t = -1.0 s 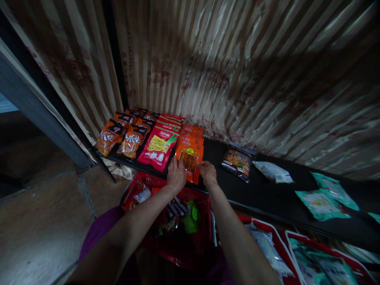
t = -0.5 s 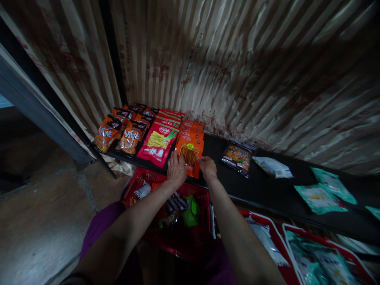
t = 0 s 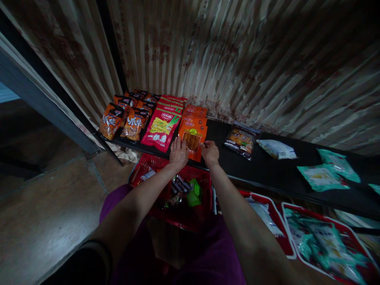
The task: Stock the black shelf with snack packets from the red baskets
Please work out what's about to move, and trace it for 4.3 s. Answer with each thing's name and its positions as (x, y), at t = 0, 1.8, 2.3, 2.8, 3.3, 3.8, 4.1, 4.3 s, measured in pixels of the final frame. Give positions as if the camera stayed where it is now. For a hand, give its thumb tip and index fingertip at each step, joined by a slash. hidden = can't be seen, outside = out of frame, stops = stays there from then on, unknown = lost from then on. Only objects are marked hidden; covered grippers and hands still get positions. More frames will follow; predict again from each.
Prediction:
orange spicy-strip snack packet: hidden hidden (177, 199) (173, 207) (190, 208) (191, 205) (190, 208) (188, 208)

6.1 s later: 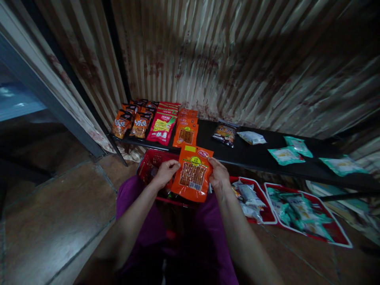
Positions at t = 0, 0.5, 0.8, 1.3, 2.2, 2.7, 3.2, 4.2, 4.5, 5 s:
orange spicy-strip snack packet: (192, 173) (191, 175) (190, 171) (187, 162) (192, 158) (192, 159) (187, 158) (184, 178) (184, 182) (185, 181)
left hand: (182, 165)/(180, 170) (181, 168)/(181, 167) (178, 166)/(179, 164) (175, 159)/(176, 157) (181, 168)/(180, 160) (182, 172)/(177, 157) (178, 158)/(184, 156) (174, 164)/(185, 169) (175, 166)/(184, 173) (175, 163)/(177, 164)
right hand: (206, 158)/(209, 157) (205, 157)/(206, 156) (204, 160)/(205, 155) (204, 173)/(203, 164) (203, 177)/(206, 163) (203, 177)/(208, 164) (196, 188)/(192, 169) (203, 163)/(208, 155) (200, 160)/(200, 160) (198, 164)/(200, 163)

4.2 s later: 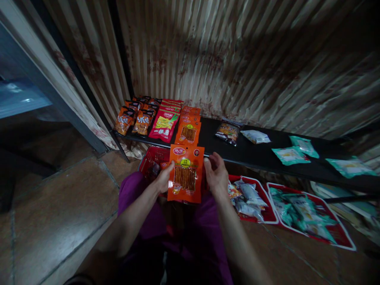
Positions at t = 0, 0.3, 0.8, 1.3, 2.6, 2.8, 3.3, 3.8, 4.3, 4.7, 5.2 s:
orange spicy-strip snack packet: (185, 174) (186, 178) (186, 178) (189, 178) (186, 174) (186, 172) (187, 169) (190, 165) (189, 162) (185, 152) (186, 155)
left hand: (176, 161)/(187, 166) (177, 163)/(186, 170) (177, 160)/(179, 160) (179, 162)/(180, 162) (177, 164)/(177, 164) (176, 163)/(176, 164) (179, 172)/(180, 167) (180, 180)/(181, 164) (180, 177)/(179, 161) (177, 169)/(175, 154) (177, 172)/(176, 156)
right hand: (204, 160)/(211, 152) (202, 158)/(202, 157) (200, 161)/(202, 161) (201, 160)/(203, 159) (199, 166)/(199, 166) (198, 165)/(199, 166) (200, 162)/(201, 161) (202, 159)/(203, 158) (202, 157)/(202, 158) (198, 172)/(199, 167) (196, 174)/(199, 169)

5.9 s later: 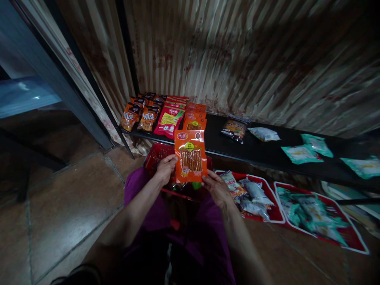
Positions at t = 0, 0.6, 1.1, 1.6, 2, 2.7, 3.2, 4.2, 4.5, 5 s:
orange spicy-strip snack packet: (191, 158) (188, 158) (195, 156) (200, 163) (203, 165) (200, 164) (197, 155) (199, 155) (192, 142) (190, 156)
left hand: (180, 158)/(179, 158) (181, 159)/(181, 161) (193, 175)/(197, 170) (198, 178)/(204, 175) (184, 163)/(184, 157) (191, 161)/(190, 162) (188, 155)/(187, 155) (190, 159)/(189, 149) (188, 155)/(187, 152) (181, 153)/(182, 154)
right hand: (203, 176)/(204, 170) (200, 171)/(198, 160) (193, 171)/(192, 163) (204, 170)/(200, 168) (210, 167)/(206, 165) (209, 163)/(204, 162) (204, 160)/(204, 158) (204, 160)/(201, 156) (185, 163)/(191, 150) (203, 157)/(205, 154)

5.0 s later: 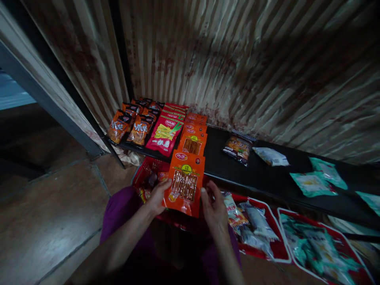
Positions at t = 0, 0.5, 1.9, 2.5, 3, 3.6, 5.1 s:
orange spicy-strip snack packet: (185, 184) (190, 173) (193, 146) stops
left hand: (174, 180)/(175, 180) (182, 171)/(183, 170) (187, 153)/(187, 146) (188, 157)/(186, 146) (188, 155)/(186, 143) (188, 153)/(187, 141) unknown
right hand: (200, 189)/(203, 181) (199, 180)/(198, 177) (200, 151)/(198, 152) (200, 149)/(203, 143) (201, 145)/(205, 140) (201, 141)/(205, 137) unknown

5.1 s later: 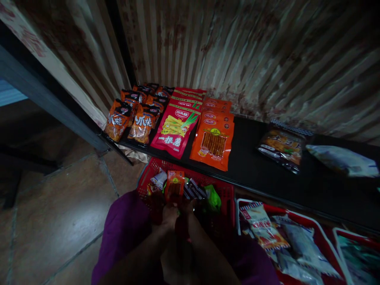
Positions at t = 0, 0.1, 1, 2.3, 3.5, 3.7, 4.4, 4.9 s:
orange spicy-strip snack packet: hidden (174, 186) (185, 207) (217, 263) (219, 274) (216, 270) (229, 253) (227, 238)

